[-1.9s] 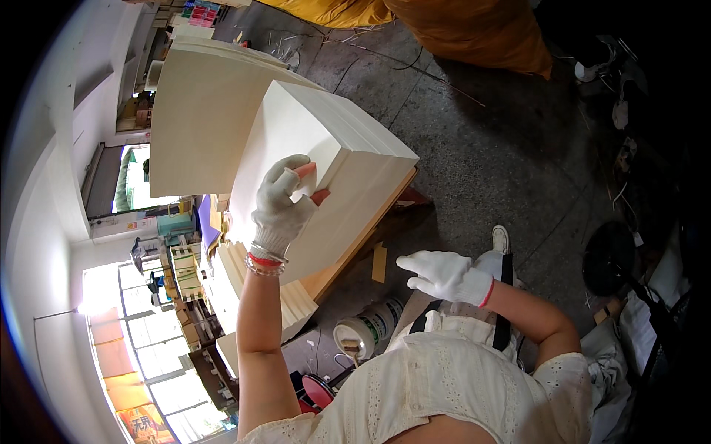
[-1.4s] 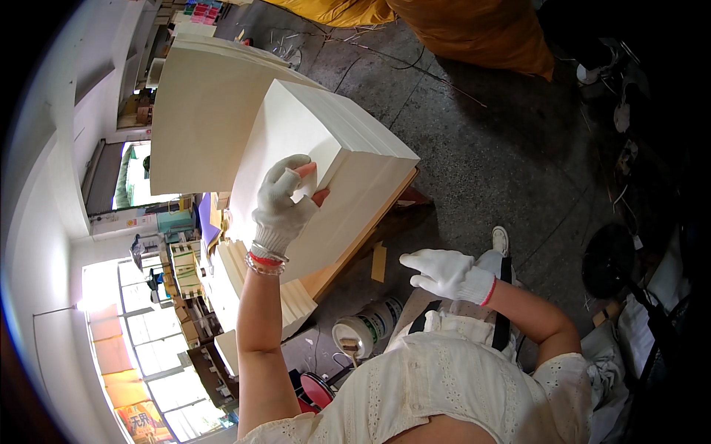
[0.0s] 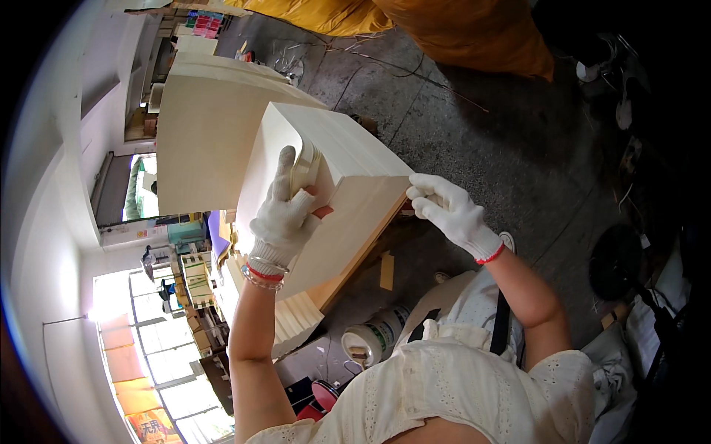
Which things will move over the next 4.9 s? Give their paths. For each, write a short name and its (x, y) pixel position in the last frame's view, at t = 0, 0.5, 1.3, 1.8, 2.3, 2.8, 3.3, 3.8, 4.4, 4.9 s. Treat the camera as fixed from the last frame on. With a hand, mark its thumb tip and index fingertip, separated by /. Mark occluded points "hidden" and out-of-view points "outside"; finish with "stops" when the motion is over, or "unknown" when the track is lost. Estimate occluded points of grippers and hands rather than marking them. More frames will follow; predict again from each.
batch of white paper sheets: (270, 172) (268, 170) (263, 175) (264, 169) (263, 170) (263, 171) (261, 172) (259, 194) (241, 225) (180, 300)
left hand: (323, 212)/(305, 199) (318, 217)/(302, 203) (296, 208)/(300, 191) (292, 198)/(308, 179) (289, 201)/(303, 188) (288, 201)/(295, 195) (290, 199)/(291, 191) (315, 224)/(291, 179) (244, 219)/(221, 206) (179, 317)/(179, 319)
right hand: (417, 204)/(412, 181) (419, 212)/(411, 190) (319, 231)/(325, 187) (326, 233)/(324, 183) (328, 235)/(327, 187) (325, 235)/(323, 186) (331, 230)/(333, 181) (328, 229)/(318, 210) (315, 229)/(305, 195) (297, 298)/(279, 287)

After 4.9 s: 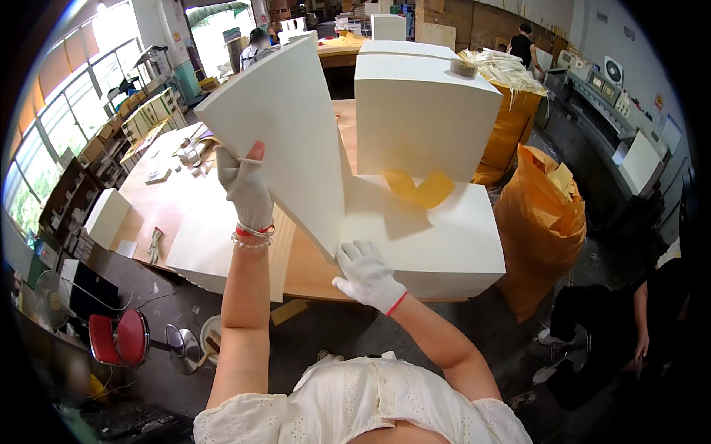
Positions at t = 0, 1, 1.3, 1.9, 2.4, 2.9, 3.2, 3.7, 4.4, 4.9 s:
batch of white paper sheets: (289, 139) (234, 117) (233, 117) (238, 228) (242, 229) (233, 230) (237, 226) (229, 221) (232, 222) (228, 212)
yellow paper strip: (420, 193) (420, 193) (420, 193) (420, 193) (420, 193) (420, 193) (420, 193) (420, 193) (420, 193) (395, 192)
left hand: (255, 142)/(245, 140) (208, 109)/(201, 107) (268, 143)/(204, 94) (199, 203)/(200, 201) (211, 188)/(214, 192) (176, 280)/(175, 255) (179, 277)/(176, 263) (182, 276)/(178, 265) (180, 276)/(177, 267) (231, 283)/(229, 273)
right hand: (341, 279)/(343, 255) (311, 257)/(333, 208) (272, 225)/(297, 185) (245, 248)/(274, 236) (248, 241)/(281, 224) (242, 267)/(264, 236) (243, 292)/(237, 258) (246, 290)/(244, 261) (240, 293)/(242, 266) (361, 223)/(376, 211)

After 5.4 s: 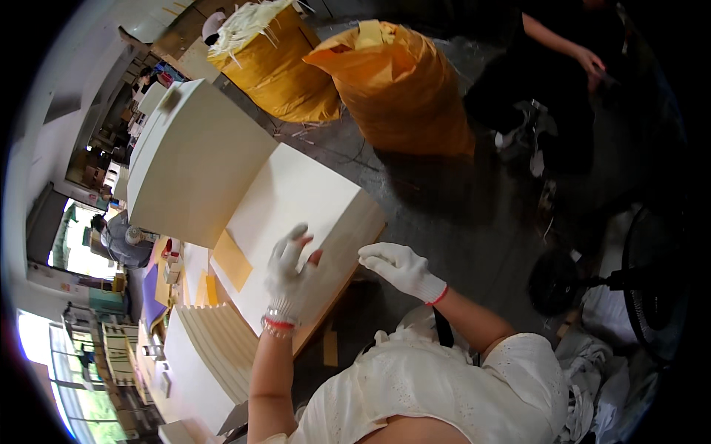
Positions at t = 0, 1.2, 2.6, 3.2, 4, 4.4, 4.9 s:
batch of white paper sheets: (287, 222) (271, 219) (271, 222) (231, 236) (156, 297) (120, 302) (133, 341)
left hand: (307, 254)/(306, 237) (309, 232)/(319, 213) (320, 231)/(311, 213) (219, 248)/(212, 251) (119, 325)/(116, 325) (88, 338)/(86, 337) (123, 346)/(86, 357)
right hand: (366, 261)/(360, 253) (361, 251)/(350, 247) (353, 233)/(342, 226) (313, 243)/(300, 229) (289, 333)/(262, 321) (274, 338)/(246, 310) (217, 349)/(203, 327)

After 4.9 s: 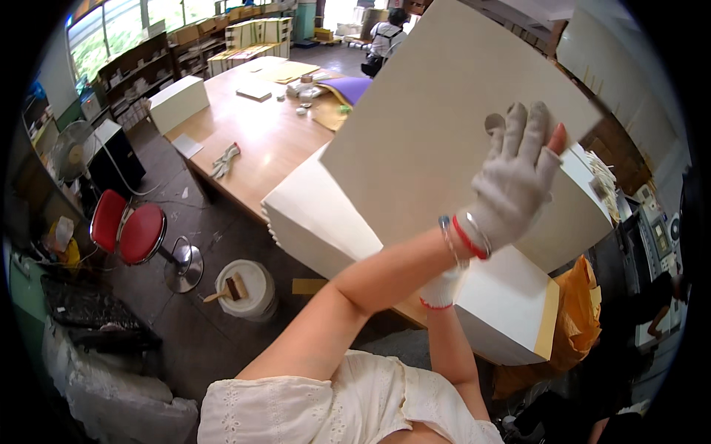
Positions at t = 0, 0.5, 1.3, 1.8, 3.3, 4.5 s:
batch of white paper sheets: (444, 128) (352, 183) (347, 186) (370, 177) stops
batch of white paper sheets: (505, 297) (505, 297) (505, 297) (505, 297) (515, 289) (457, 177)
left hand: (537, 188)/(554, 127) (268, 201)/(273, 183) (258, 203)/(268, 193) (309, 207)/(312, 186) (517, 328)/(526, 330) (460, 155)/(446, 129)
right hand: (436, 247)/(448, 224) (374, 233)/(389, 218) (354, 270)/(370, 242) (389, 321)/(395, 299) (488, 381)/(491, 367) (441, 321)/(452, 304)

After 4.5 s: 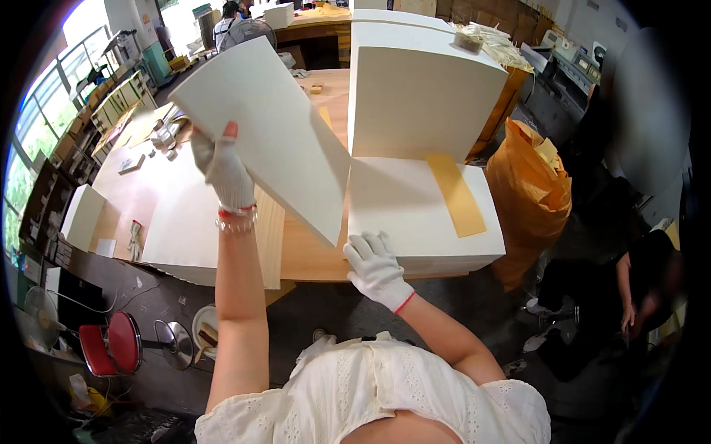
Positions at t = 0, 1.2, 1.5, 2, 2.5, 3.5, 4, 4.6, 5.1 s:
batch of white paper sheets: (272, 133) (203, 203) (202, 205) (203, 204) (210, 183) stops
batch of white paper sheets: (420, 208) (420, 208) (420, 208) (420, 208) (420, 208) (420, 208) (420, 208) (441, 199) (442, 198)
yellow paper strip: hidden (214, 142) (209, 144) (209, 143) (218, 138) (462, 167) hidden hidden hidden
left hand: (232, 123)/(210, 110) (159, 257)/(155, 240) (161, 266)/(159, 249) (159, 264)/(158, 252) (169, 208)/(160, 182) (406, 215)/(422, 190) (437, 201)/(442, 189) (452, 234)/(462, 235) (455, 236)/(461, 235)
right hand: (354, 273)/(351, 252) (232, 235)/(247, 204) (240, 270)/(238, 229) (240, 273)/(231, 232) (236, 283)/(234, 240) (419, 298)/(430, 280) (454, 322)/(458, 309) (459, 317)/(465, 302) (454, 315)/(458, 298)

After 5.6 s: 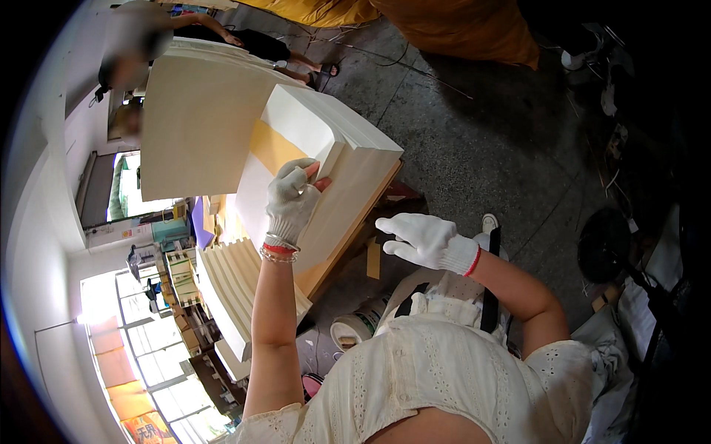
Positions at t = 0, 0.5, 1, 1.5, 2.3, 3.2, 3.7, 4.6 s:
batch of white paper sheets: (278, 164) (280, 164) (281, 162) (270, 178) (184, 286) (146, 367) (220, 314) (215, 329)
yellow paper strip: (274, 149) (274, 149) (274, 149) (271, 152) hidden (149, 318) (240, 303) (197, 279)
left hand: (311, 184)/(317, 176) (320, 181)/(317, 175) (323, 181)/(319, 166) (331, 178)/(312, 152) (175, 312)/(169, 314) (129, 345)/(121, 353) (214, 349)/(207, 347) (230, 351)/(212, 350)
right hand: (388, 247)/(382, 224) (382, 236)/(375, 206) (380, 223)/(372, 191) (329, 180)/(317, 174) (296, 271)/(278, 260) (216, 295)/(202, 270) (224, 297)/(225, 291) (214, 292)/(202, 300)

